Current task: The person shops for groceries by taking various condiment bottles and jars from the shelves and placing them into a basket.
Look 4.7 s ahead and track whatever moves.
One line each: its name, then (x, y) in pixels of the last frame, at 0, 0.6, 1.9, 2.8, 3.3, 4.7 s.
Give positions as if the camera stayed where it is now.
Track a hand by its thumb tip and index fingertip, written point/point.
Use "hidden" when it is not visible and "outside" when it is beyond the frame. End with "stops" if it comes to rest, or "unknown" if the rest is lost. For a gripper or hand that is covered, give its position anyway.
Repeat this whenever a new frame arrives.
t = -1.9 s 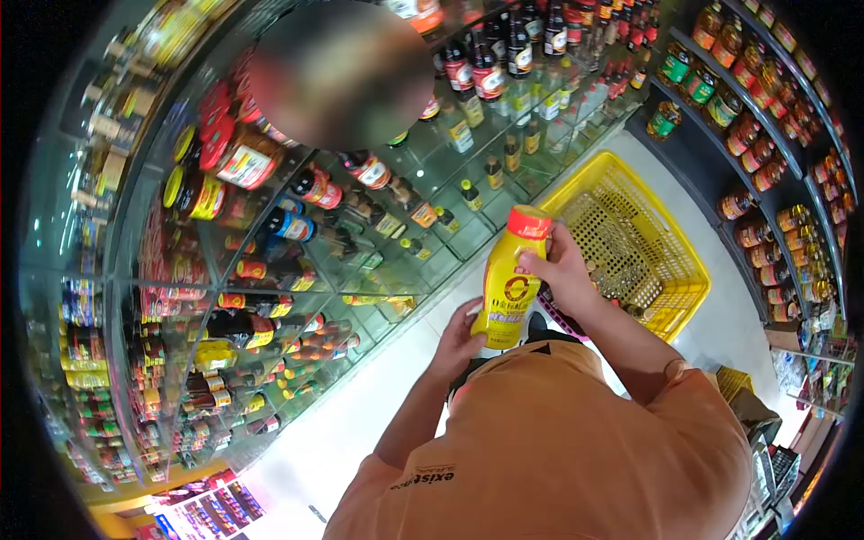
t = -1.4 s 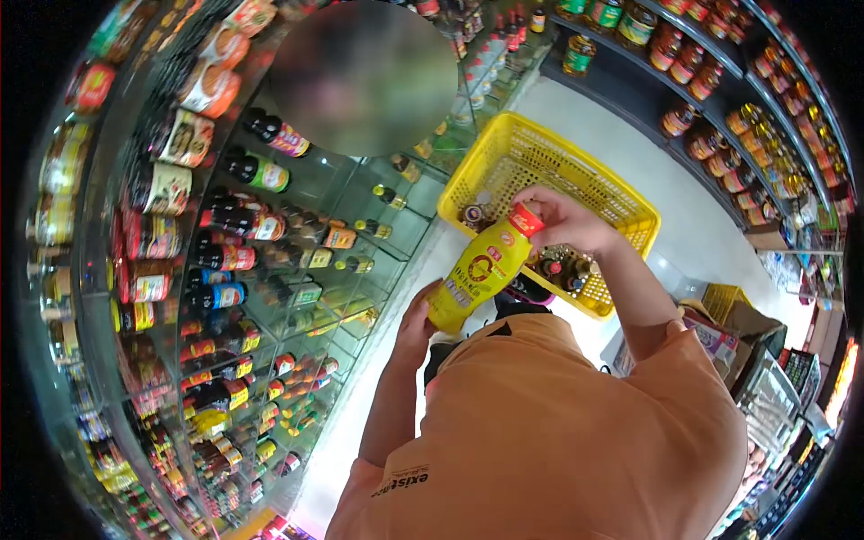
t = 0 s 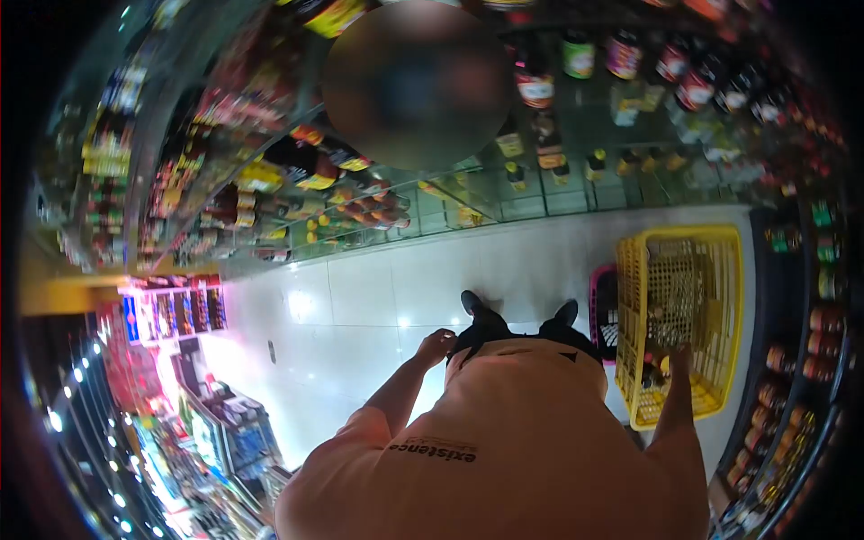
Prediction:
dark bottle with orange label: hidden hidden hidden (631, 342) (697, 341) (658, 340)
left hand: (454, 340)/(453, 336) (381, 336)/(385, 337) (356, 343)/(360, 342) (573, 312)/(585, 305) (628, 294)/(624, 287) (512, 190)/(497, 174)
right hand: (671, 345)/(680, 345) (458, 284)/(460, 274) (536, 182)/(540, 173) (682, 359)/(683, 347) (718, 375)/(729, 365) (671, 342)/(679, 340)

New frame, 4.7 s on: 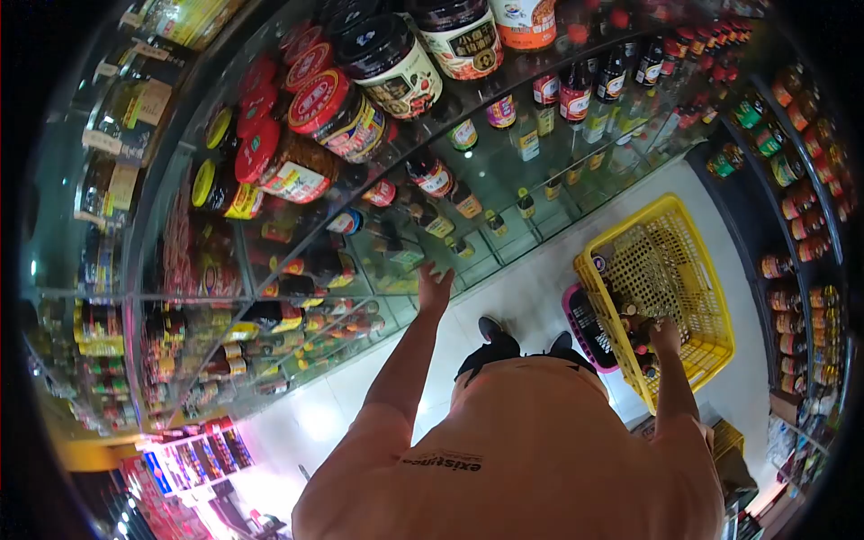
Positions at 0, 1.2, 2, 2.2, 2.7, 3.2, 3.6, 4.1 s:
dark bottle with pale yellow label: hidden (539, 318) (624, 352) (663, 334) (665, 314) (643, 319) (642, 321) hidden
left hand: (451, 272)/(434, 262) (544, 341)/(536, 298) (576, 379)/(587, 341) (566, 335)/(570, 322) (453, 397)/(452, 395) (454, 399)/(453, 397) (441, 316)/(421, 305) (399, 241)/(369, 246)
right hand: (654, 328)/(661, 322) (535, 334)/(545, 305) (690, 348)/(688, 321) (699, 336)/(701, 322) (665, 309)/(675, 307) (644, 321)/(651, 316) (647, 316)/(655, 306) (647, 356)/(653, 349)

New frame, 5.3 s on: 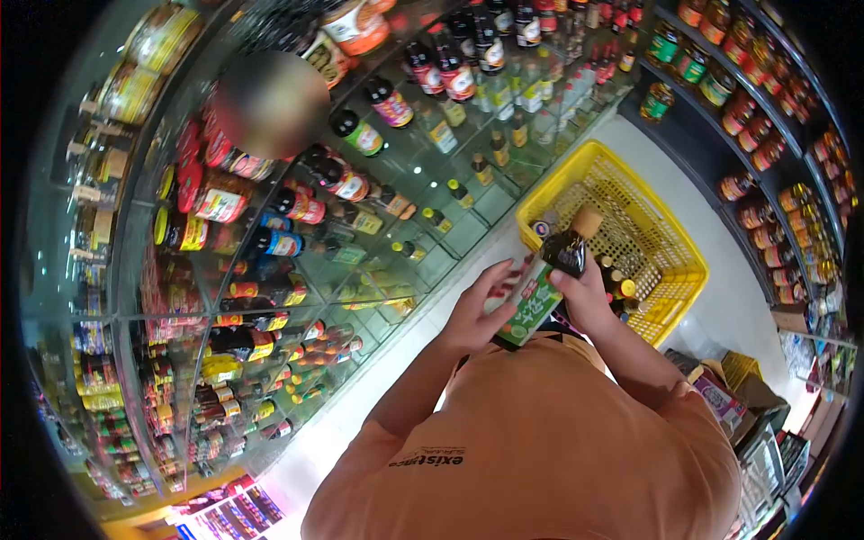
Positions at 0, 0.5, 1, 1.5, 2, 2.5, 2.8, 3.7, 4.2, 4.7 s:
dark bottle with green label: (543, 288) (552, 284) (611, 222) (599, 245) (592, 262) (598, 252) hidden hidden hidden hidden
dark sauce bottle with red cap: (339, 177) (339, 177) (339, 177) (339, 177) (339, 177) (346, 192) (399, 234) (581, 239) (584, 207) (575, 233)
left hand: (514, 308)/(508, 265) (498, 301)/(523, 298) (451, 304)/(447, 297) (407, 376)/(397, 374) (357, 230)/(333, 224) (358, 182)/(336, 183) (414, 239)/(386, 222) (518, 280)/(515, 243) (434, 322)/(435, 322) (406, 373)/(406, 376)
right hand: (551, 276)/(551, 247) (648, 256)/(626, 227) (627, 227)/(635, 217) (591, 239)/(601, 233) (589, 250)/(597, 246) (596, 240)/(604, 232) (564, 214)/(566, 198) (634, 220)/(636, 198) (585, 201)/(598, 198) (579, 230)/(585, 222)

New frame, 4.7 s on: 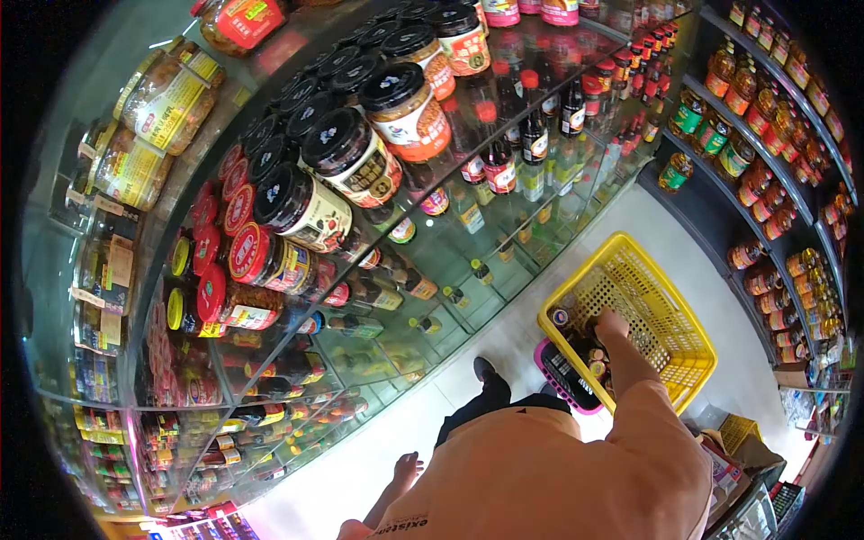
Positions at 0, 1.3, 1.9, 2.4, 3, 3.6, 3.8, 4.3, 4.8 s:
black-lidded jar with orange and white label: (408, 113) (433, 112) (431, 318) (468, 321) (596, 292) (569, 309) (567, 310) hidden hidden
left hand: (418, 452)/(417, 454) (412, 368)/(417, 364) (389, 347)/(412, 300) (429, 313)/(462, 311) (459, 385)/(458, 380) (442, 489)/(437, 490) (443, 487)/(440, 488) (448, 482)/(445, 482) (443, 452)/(443, 451)
right hand: (600, 325)/(606, 316) (403, 143)/(430, 78) (413, 314)/(433, 267) (490, 309)/(477, 282) (589, 300)/(593, 285) (575, 317)/(576, 304) (574, 318)/(574, 304) (593, 297)/(591, 291) (634, 75)/(636, 64)

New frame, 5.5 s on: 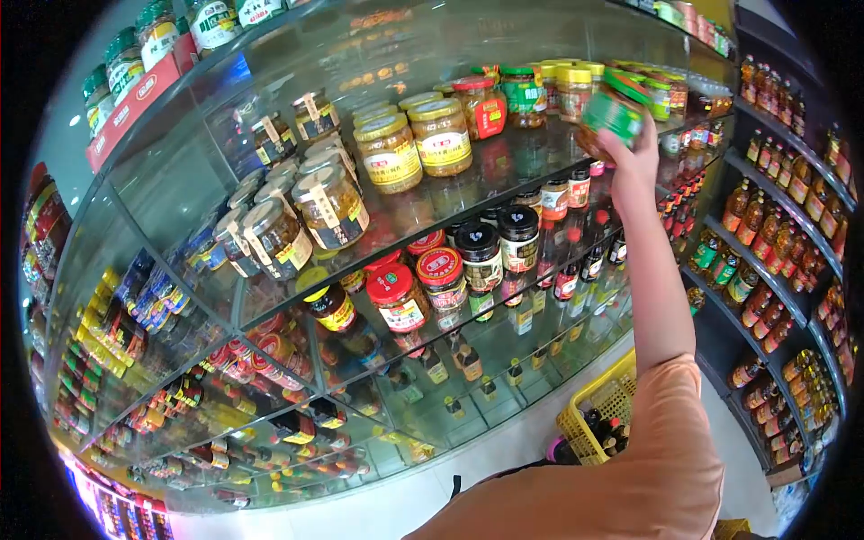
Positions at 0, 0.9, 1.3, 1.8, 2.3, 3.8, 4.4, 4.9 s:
jar with green label and green lid: (613, 116) (617, 489) (704, 533) (733, 525) (684, 445) (653, 464) stops
left hand: (435, 506)/(433, 506) (607, 518)/(614, 481) outside/(699, 528) (734, 527)/(750, 507) (695, 449)/(687, 436) (664, 433)/(651, 437) (697, 420)/(685, 428) (695, 398)/(683, 405)
right hand: (602, 135)/(631, 106) (610, 507)/(636, 484) outside/(721, 529) (742, 536)/(743, 522) outside (752, 486)/(750, 485) (777, 425)/(775, 425) (750, 352)/(747, 354)

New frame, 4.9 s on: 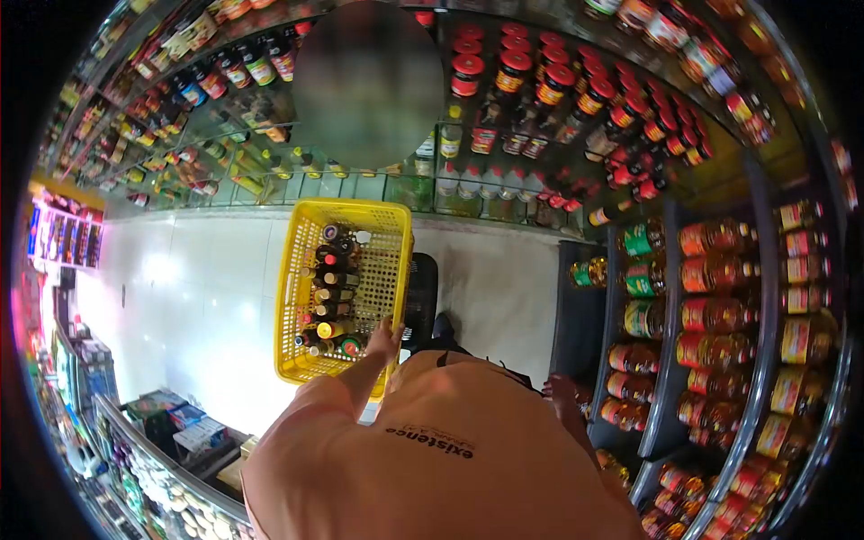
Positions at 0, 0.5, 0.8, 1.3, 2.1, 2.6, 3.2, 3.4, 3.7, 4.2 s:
clear vinegar bottle with yellow and white label: (451, 135) (451, 135) hidden hidden (404, 156) (489, 179) (484, 171) (449, 191) (397, 212) (336, 288)
left hand: (400, 326)/(389, 319) (409, 216)/(401, 211) (420, 157)/(407, 154) (434, 124)/(423, 111) (376, 155)/(371, 159) (476, 137)/(469, 133) (453, 224)/(442, 191) (425, 241)/(416, 213) (385, 232)/(355, 212) (339, 288)/(322, 289)
right hand: (547, 382)/(545, 380) (560, 334)/(561, 336) (579, 294)/(576, 297) (621, 298)/(619, 302) (612, 267)/(611, 271) (525, 188)/(515, 172) (504, 150)/(492, 146) (464, 167)/(459, 158) (395, 230)/(392, 198) (400, 264)/(385, 238)

